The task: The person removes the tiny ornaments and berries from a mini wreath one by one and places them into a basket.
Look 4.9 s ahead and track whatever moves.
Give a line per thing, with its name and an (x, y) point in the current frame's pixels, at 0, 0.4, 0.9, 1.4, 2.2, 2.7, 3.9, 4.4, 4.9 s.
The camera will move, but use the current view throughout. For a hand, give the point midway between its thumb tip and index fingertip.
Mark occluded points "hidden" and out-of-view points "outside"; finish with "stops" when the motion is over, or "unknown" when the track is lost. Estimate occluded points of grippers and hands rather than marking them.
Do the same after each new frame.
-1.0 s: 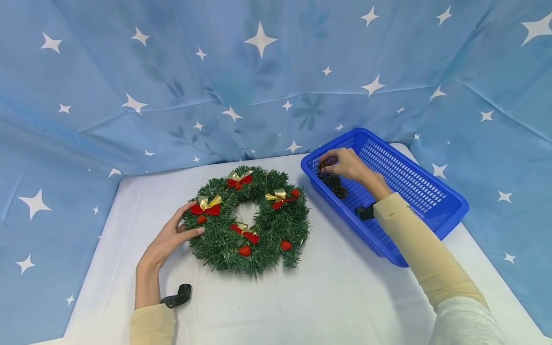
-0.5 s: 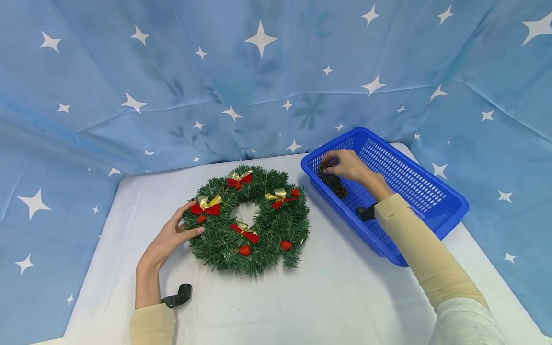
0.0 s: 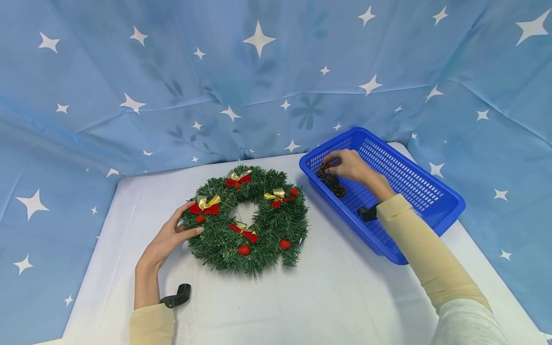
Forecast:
right hand: (330, 167) (332, 167) (335, 168) (335, 168) (329, 177) (320, 182) (300, 193) stops

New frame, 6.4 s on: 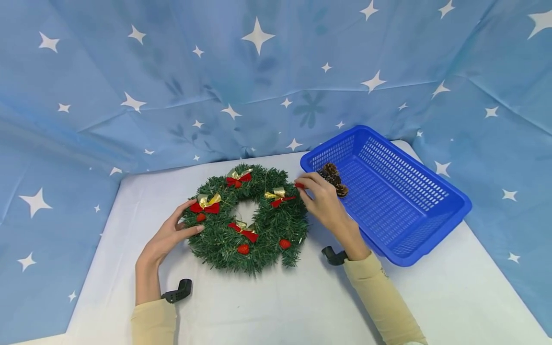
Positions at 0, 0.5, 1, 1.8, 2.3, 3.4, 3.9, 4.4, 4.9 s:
small red berry ornament: (299, 185) (299, 185) (303, 184) (320, 182) (331, 180) (346, 174) (348, 172) stops
right hand: (300, 185) (301, 186) (304, 185) (322, 183) (335, 181) (349, 176) (350, 174) stops

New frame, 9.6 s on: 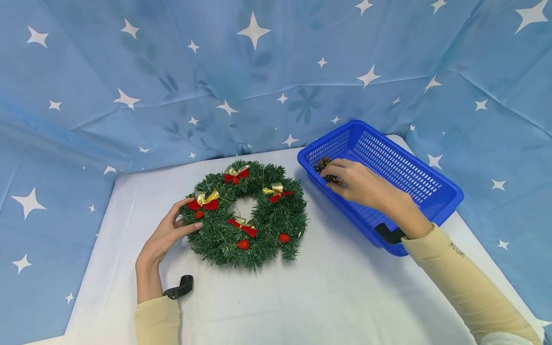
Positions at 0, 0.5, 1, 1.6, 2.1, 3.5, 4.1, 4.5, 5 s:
right hand: (329, 182) (317, 192) (306, 202) (295, 220) (289, 232) (287, 242) (285, 235) (289, 233) (289, 233)

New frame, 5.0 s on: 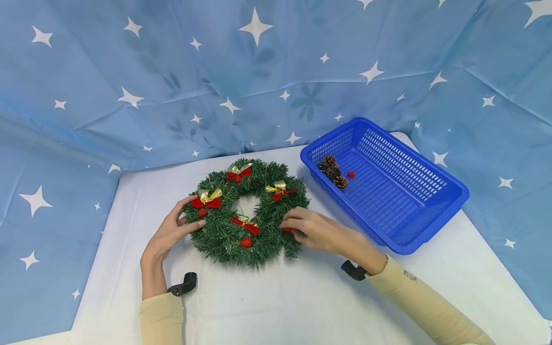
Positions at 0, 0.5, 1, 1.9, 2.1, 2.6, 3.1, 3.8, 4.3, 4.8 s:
small red berry ornament: (287, 229) (291, 226) (297, 219) (314, 198) (319, 193) (328, 185) (336, 177) (349, 167) (351, 169) (352, 174)
right hand: (291, 231) (293, 228) (300, 222) (316, 201) (321, 196) (330, 188) (339, 179) (351, 171) (355, 172) (356, 177)

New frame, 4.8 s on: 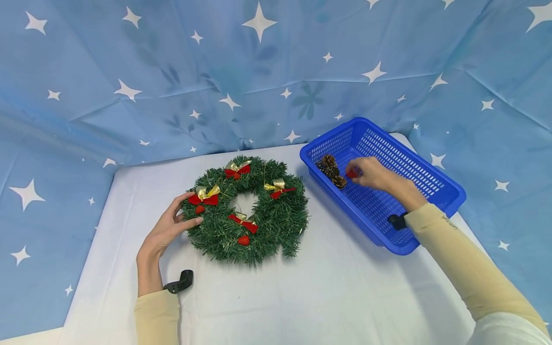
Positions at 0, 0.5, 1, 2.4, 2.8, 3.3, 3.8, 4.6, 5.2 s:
right hand: (355, 177) (353, 182) (353, 183) (357, 181) (359, 178) (353, 177) (340, 177) (320, 182) (303, 192)

